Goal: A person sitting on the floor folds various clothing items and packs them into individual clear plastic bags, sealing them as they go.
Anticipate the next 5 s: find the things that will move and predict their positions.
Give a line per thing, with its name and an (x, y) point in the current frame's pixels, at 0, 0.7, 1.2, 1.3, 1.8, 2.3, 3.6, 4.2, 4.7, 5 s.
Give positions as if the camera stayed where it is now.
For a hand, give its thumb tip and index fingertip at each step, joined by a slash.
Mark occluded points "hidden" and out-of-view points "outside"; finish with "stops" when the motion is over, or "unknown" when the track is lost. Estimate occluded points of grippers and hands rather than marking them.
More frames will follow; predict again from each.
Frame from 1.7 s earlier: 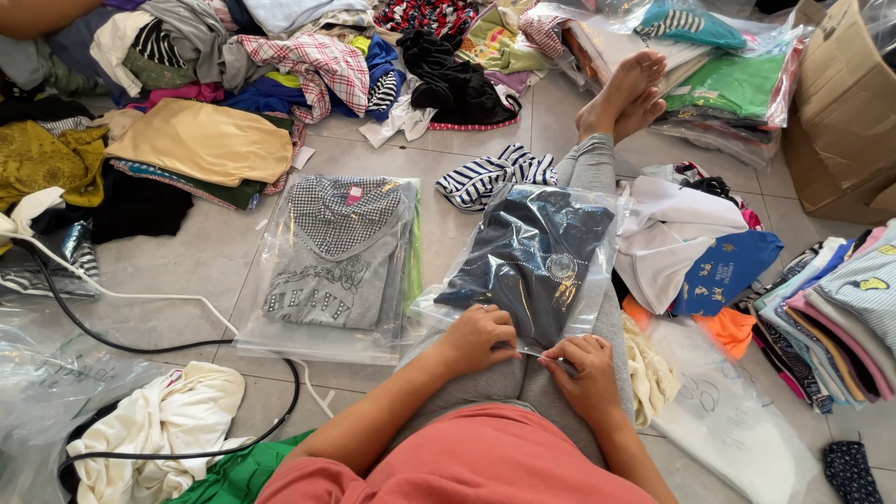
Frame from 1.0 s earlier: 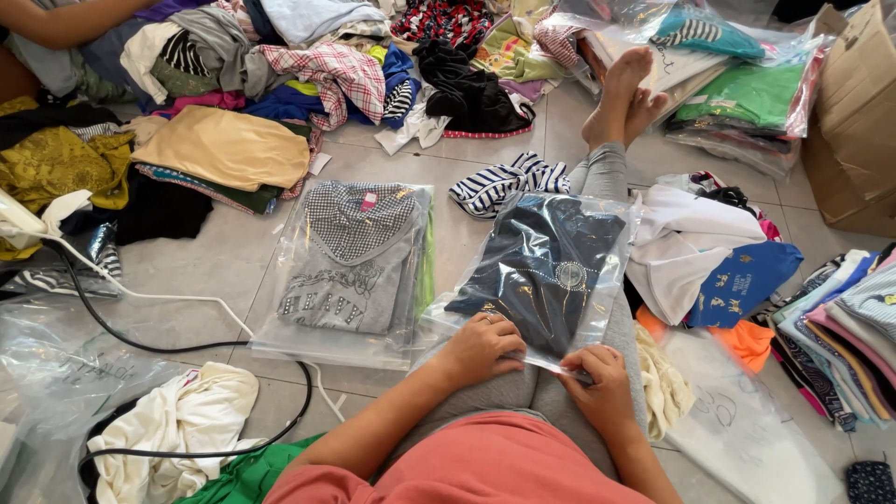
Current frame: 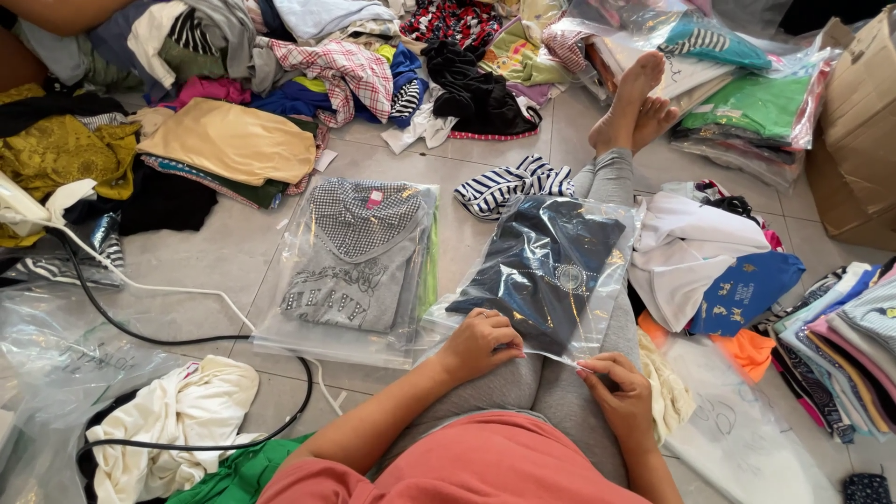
black studded top in clear bag: (540, 277) (542, 277) (545, 295) (547, 296) (543, 297) (540, 298) (539, 297) (544, 305) (536, 306) (532, 311)
left hand: (519, 353)/(516, 350) (497, 339)/(499, 337) (502, 357)/(500, 357) (494, 361)/(495, 360) (455, 344)/(459, 339) (452, 332)/(447, 335) (446, 324)/(444, 324) (417, 295)/(425, 306) (435, 281)/(461, 303) (471, 303)/(473, 293)
right hand: (580, 375)/(580, 364) (591, 372)/(590, 373) (601, 416)/(602, 418) (610, 422)/(609, 421) (621, 416)/(622, 417) (621, 412)/(621, 414) (619, 416)/(618, 416) (590, 435)/(601, 442) (626, 401)/(626, 377) (599, 331)/(613, 332)

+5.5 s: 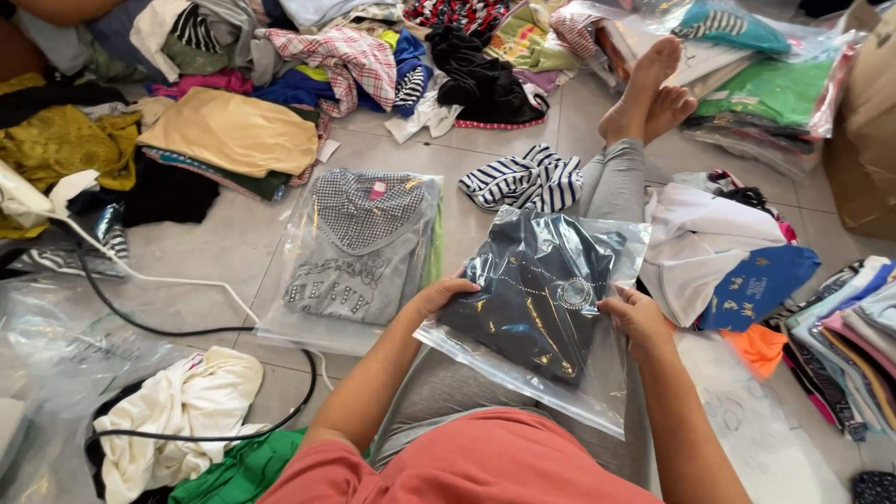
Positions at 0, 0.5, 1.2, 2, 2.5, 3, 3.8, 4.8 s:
black studded top in clear bag: (535, 300) (429, 280) (373, 237) stops
white garment: (703, 245) (703, 245) (703, 245) (703, 245) (703, 245) (703, 245) (705, 224) (764, 232)
left hand: (475, 286)/(469, 264) (387, 269)/(388, 218) (329, 243)/(279, 235) (448, 303)/(437, 253) (550, 322)/(554, 282) (558, 337)/(561, 305) (562, 316)/(568, 287) (563, 314)/(568, 289)
right hand: (600, 304)/(613, 289) (504, 276)/(515, 216) (470, 315)/(465, 284) (546, 347)/(541, 322) (543, 344)/(539, 326) (611, 302)/(657, 286) (682, 277)/(707, 242) (648, 41)/(655, 34)

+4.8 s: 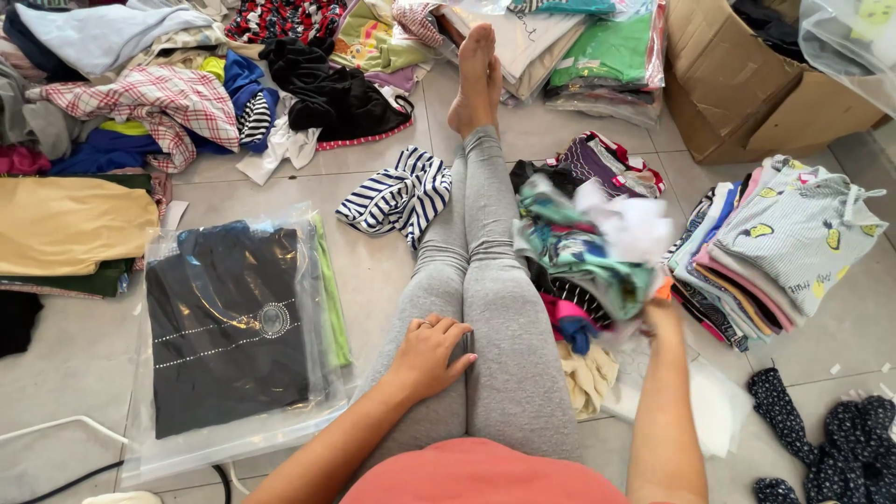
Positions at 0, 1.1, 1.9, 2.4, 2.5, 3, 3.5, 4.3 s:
purple top with white trim: (609, 168) (609, 168) (617, 195) (620, 197) (635, 163) (403, 380) (417, 382) (449, 384)
white garment: (630, 227) (615, 205) (648, 350) stops
mint floral garment: (581, 252) (575, 373) stops
left hand: (469, 356)/(468, 327) (464, 362)/(464, 339) (456, 377)/(455, 358) (452, 390)/(451, 370) (449, 386)/(447, 366) (382, 310)/(438, 317) (410, 319)/(435, 320) (407, 328)/(432, 330)
right hand: (475, 47)/(484, 35) (608, 227)/(617, 233) (628, 249)/(654, 234) (652, 188)/(652, 168) (682, 150)/(679, 125) outside/(402, 448) (482, 349)/(482, 346) (510, 328)/(512, 313)

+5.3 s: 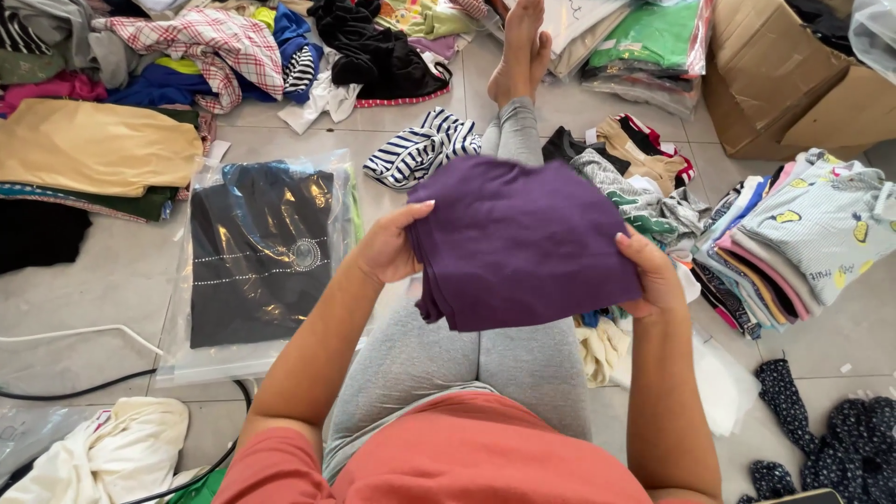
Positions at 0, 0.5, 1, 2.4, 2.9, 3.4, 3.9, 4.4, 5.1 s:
purple top with white trim: (518, 245) (517, 209) (496, 283) (494, 328) stops
clear zip bag with marker writing: hidden hidden hidden (709, 366) (691, 366) (791, 351) (773, 316) (742, 258) (448, 357)
left hand: (424, 203)/(447, 214) (453, 161)/(464, 162) (456, 296)/(431, 268) (507, 315)/(500, 275) (508, 315)/(501, 273) (514, 277)/(503, 239) (499, 243)/(504, 243) (515, 282)/(513, 262) (361, 193)/(450, 170)
right hand: (618, 238)/(606, 216) (594, 282)/(565, 257) (511, 363)/(508, 319) (635, 345)/(662, 324) (663, 367)/(672, 367) (885, 378)/(878, 373) unknown

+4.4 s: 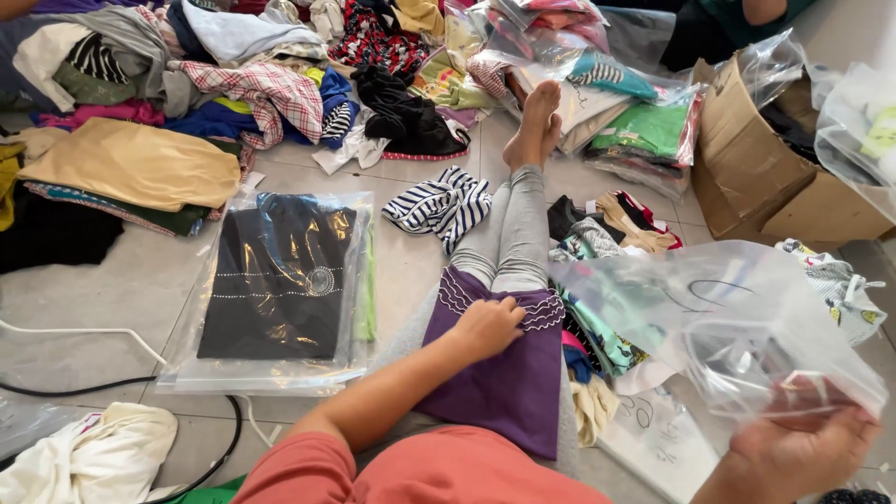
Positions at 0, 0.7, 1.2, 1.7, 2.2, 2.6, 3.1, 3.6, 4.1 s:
clear zip bag with marker writing: (728, 322) (462, 381) (528, 358) (509, 324) (520, 360) (521, 377) (518, 343) (620, 254) (562, 211)
left hand: (518, 328)/(518, 309) (393, 228)/(474, 217) (445, 221)/(448, 181) (369, 197)/(396, 187) (495, 308)/(466, 213) (450, 400)/(483, 312) (489, 246)/(463, 260) (524, 153)/(531, 147) (447, 214)/(432, 208)
right hand: (868, 405)/(849, 385) (585, 420)/(570, 415) (641, 380)/(649, 376) (634, 366)/(618, 346) (595, 382)/(582, 372) (602, 387)/(588, 376) (612, 371)/(596, 353) (739, 296)/(722, 295) (531, 281)/(518, 278)

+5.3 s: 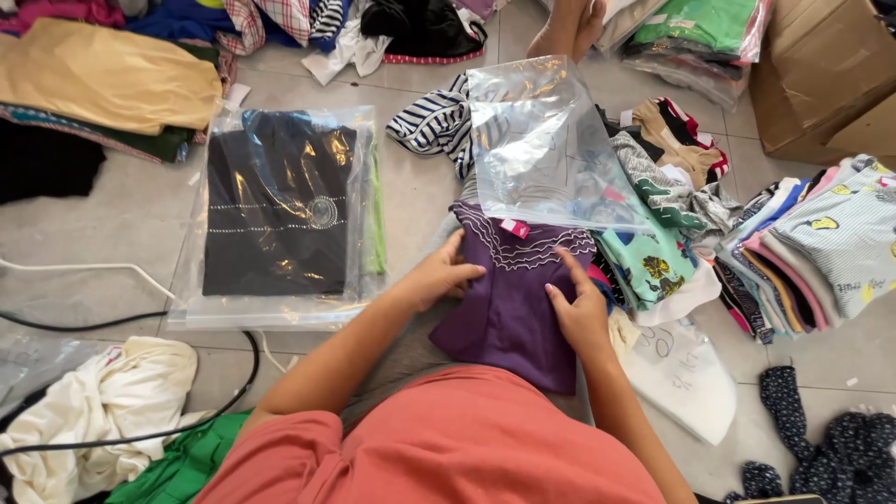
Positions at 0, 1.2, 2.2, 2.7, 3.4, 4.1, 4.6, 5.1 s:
purple top with white trim: (515, 297) (704, 318) (597, 338) (589, 323) (576, 273) (544, 254) (548, 260) (567, 246)
clear zip bag with marker writing: (539, 147) (547, 151) (554, 216) (546, 213) (572, 210) (550, 254) (551, 273) (563, 268)
left hand: (481, 270)/(462, 230) (520, 225)/(518, 228) (511, 325)/(519, 297) (509, 299)/(515, 286) (586, 314)/(579, 318) (549, 364)/(548, 353) (535, 371)/(552, 367) (549, 369)/(570, 366)
right hand: (546, 290)/(555, 249) (700, 315)/(698, 306) (573, 344)/(558, 329) (559, 345)/(550, 336) (572, 311)/(572, 309) (524, 218)/(536, 206) (598, 236)/(611, 211) (527, 251)/(543, 225)

